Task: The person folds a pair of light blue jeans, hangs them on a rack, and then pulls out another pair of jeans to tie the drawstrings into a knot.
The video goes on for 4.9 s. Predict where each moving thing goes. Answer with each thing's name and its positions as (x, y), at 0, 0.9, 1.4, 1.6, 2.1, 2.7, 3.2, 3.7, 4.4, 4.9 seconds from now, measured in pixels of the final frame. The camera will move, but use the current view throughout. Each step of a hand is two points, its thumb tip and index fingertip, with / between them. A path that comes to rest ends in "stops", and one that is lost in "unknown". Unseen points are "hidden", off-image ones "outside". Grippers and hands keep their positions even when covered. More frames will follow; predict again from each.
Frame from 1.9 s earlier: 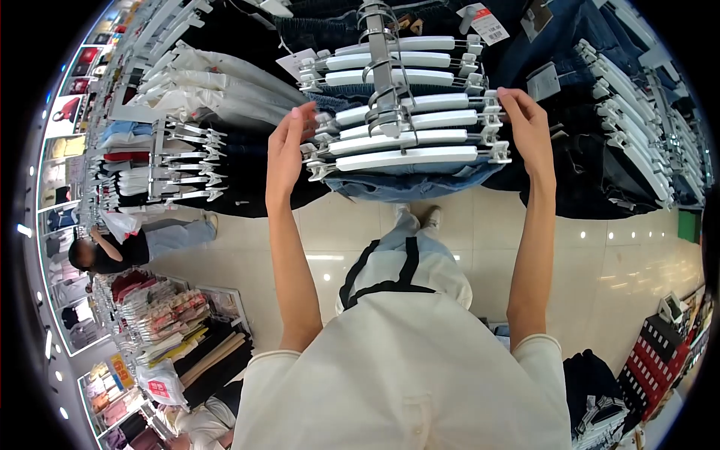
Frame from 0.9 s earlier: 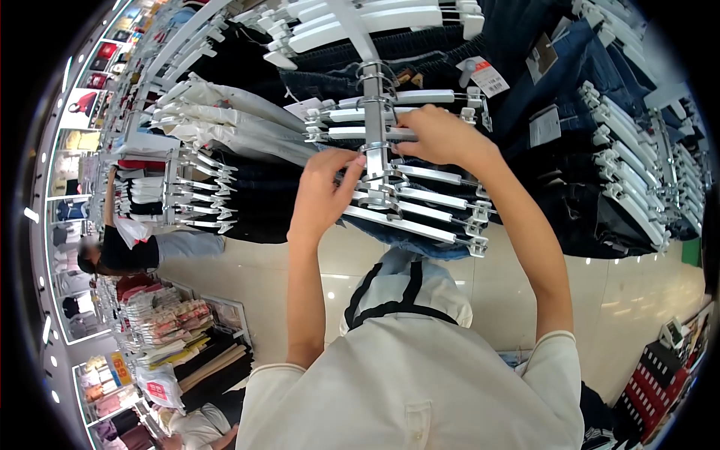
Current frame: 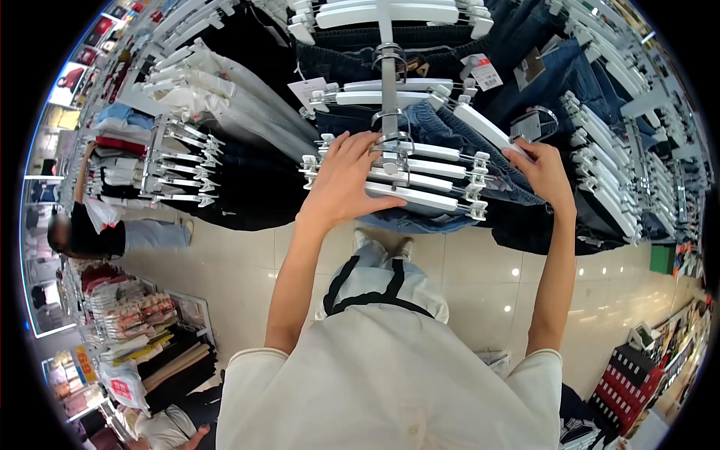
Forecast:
light blue drawstring jeans on a white hanger: (472, 148) (487, 276) (449, 335) (424, 312) (361, 209) (360, 197) (396, 202) (401, 210) (399, 208) (411, 216)
bunch of blue jeans on white clip hangers: (399, 186) (413, 174) (398, 152) (390, 134) stops
left hand: (400, 206)/(377, 150) (403, 181)/(382, 140) (391, 150)/(374, 120) (359, 223)/(355, 207) (314, 262)/(310, 252) (361, 230)/(367, 216) (376, 220)/(381, 216) (366, 236)/(368, 233) (368, 234)/(373, 235) (380, 250)/(389, 247)
right hand: (509, 153)/(513, 144) (520, 328)/(528, 331) (503, 368)/(516, 369) (485, 318)/(501, 306) (410, 186)/(421, 175) (381, 269)/(384, 259) (398, 288)/(401, 282) (363, 257)/(369, 242) (380, 268)/(376, 263) (387, 275)/(384, 270)

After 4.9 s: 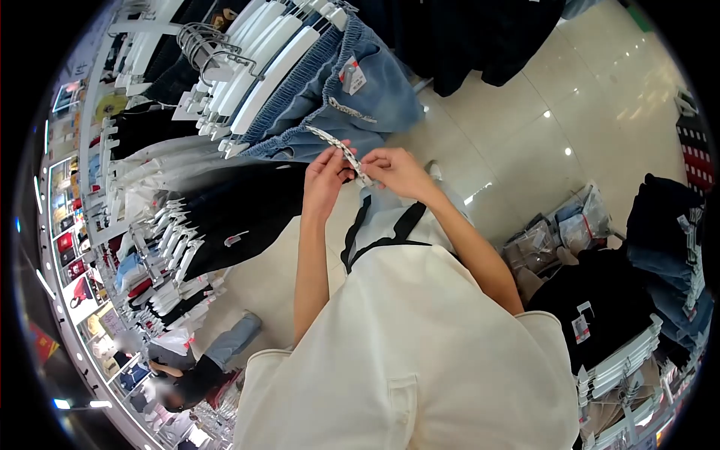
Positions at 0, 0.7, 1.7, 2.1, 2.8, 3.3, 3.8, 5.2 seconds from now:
light blue drawstring jeans on a white hanger: (332, 99) (322, 107) (315, 113) (308, 114) (308, 112) (309, 109) (313, 107) (308, 113)
left hand: (338, 151)/(347, 143) (323, 155)/(330, 152) (354, 146)/(365, 147) (349, 152)/(361, 150) (368, 172)/(374, 168) (362, 163)/(371, 157) (321, 154)/(331, 147) (355, 158)/(362, 154)
right hand: (365, 167)/(362, 167) (346, 122)/(350, 118) (390, 182)/(383, 176) (383, 184)/(376, 173) (382, 174)/(381, 164) (386, 170)/(388, 161) (398, 167)/(398, 158) (367, 154)/(367, 149)

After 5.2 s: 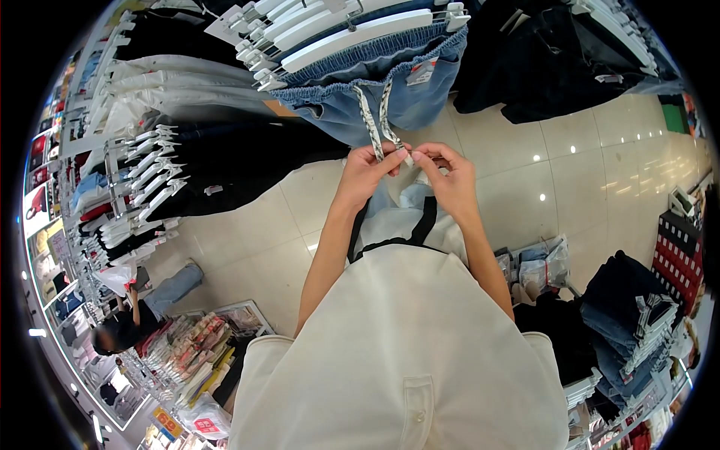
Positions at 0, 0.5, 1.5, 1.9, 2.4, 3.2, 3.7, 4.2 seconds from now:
right hand: (418, 155)/(418, 149) (420, 155)/(420, 150) (409, 161)/(410, 155) (407, 154)/(408, 153) (419, 147)/(417, 146) (426, 137)/(423, 136) (417, 148)/(419, 138) (418, 150)/(418, 141)

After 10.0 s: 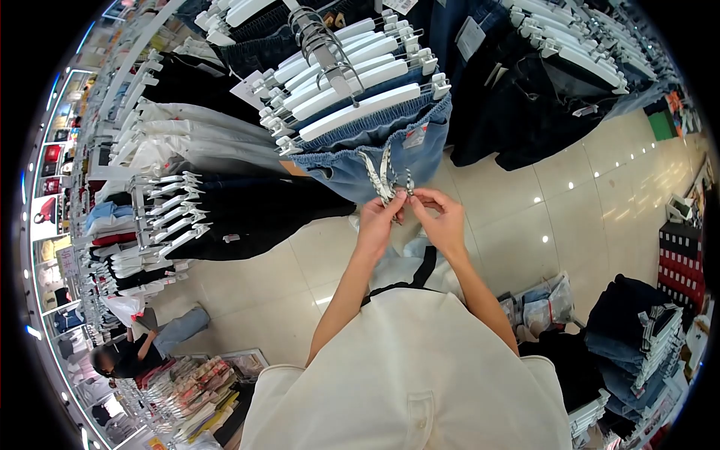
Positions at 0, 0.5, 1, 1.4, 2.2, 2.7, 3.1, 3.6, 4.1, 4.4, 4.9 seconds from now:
light blue drawstring jeans on a white hanger: (379, 147) (378, 148) (379, 149) (377, 150) (378, 148) (378, 148) (377, 149) (378, 150) (377, 150) (378, 151) (399, 145)
left hand: (401, 194)/(407, 196) (410, 199)/(410, 198) (408, 201)/(412, 201) (401, 200)/(409, 204) (406, 198)/(411, 203) (409, 198)/(411, 198) (399, 194)/(407, 201) (404, 200)/(406, 201) (406, 205)/(407, 205) (403, 207)/(406, 208) (404, 216)/(407, 223)
right hand: (416, 200)/(416, 193) (415, 203)/(419, 192) (417, 202)/(420, 194) (417, 202)/(417, 196) (417, 211)/(422, 206) (419, 205)/(423, 196) (421, 209)/(423, 202) (415, 208)/(418, 200) (413, 214)/(419, 207) (416, 222)/(418, 218) (418, 236)/(421, 233)

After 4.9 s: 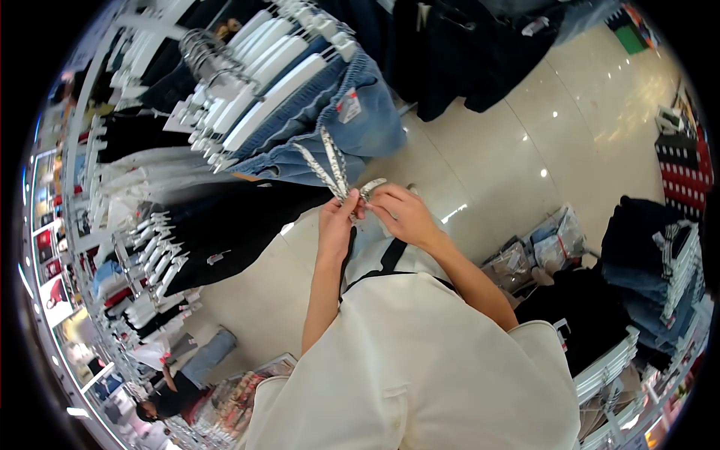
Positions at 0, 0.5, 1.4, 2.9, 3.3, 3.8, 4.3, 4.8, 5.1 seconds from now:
light blue drawstring jeans on a white hanger: (326, 121) (340, 122) (320, 128) (308, 135) stops
left hand: (355, 191)/(362, 197) (365, 192)/(367, 196) (362, 181)/(366, 184) (353, 177)/(355, 180) (351, 175)/(353, 168) (356, 177)/(354, 176) (360, 181)/(361, 182) (368, 183)/(369, 182) (353, 175)/(355, 171)
right hand: (374, 208)/(376, 204) (374, 200)/(376, 200) (376, 182)/(373, 184) (360, 193)/(357, 190) (368, 176)/(366, 171) (369, 176)/(368, 169) (370, 191)/(365, 182) (382, 171)/(378, 173) (385, 199)/(378, 187)

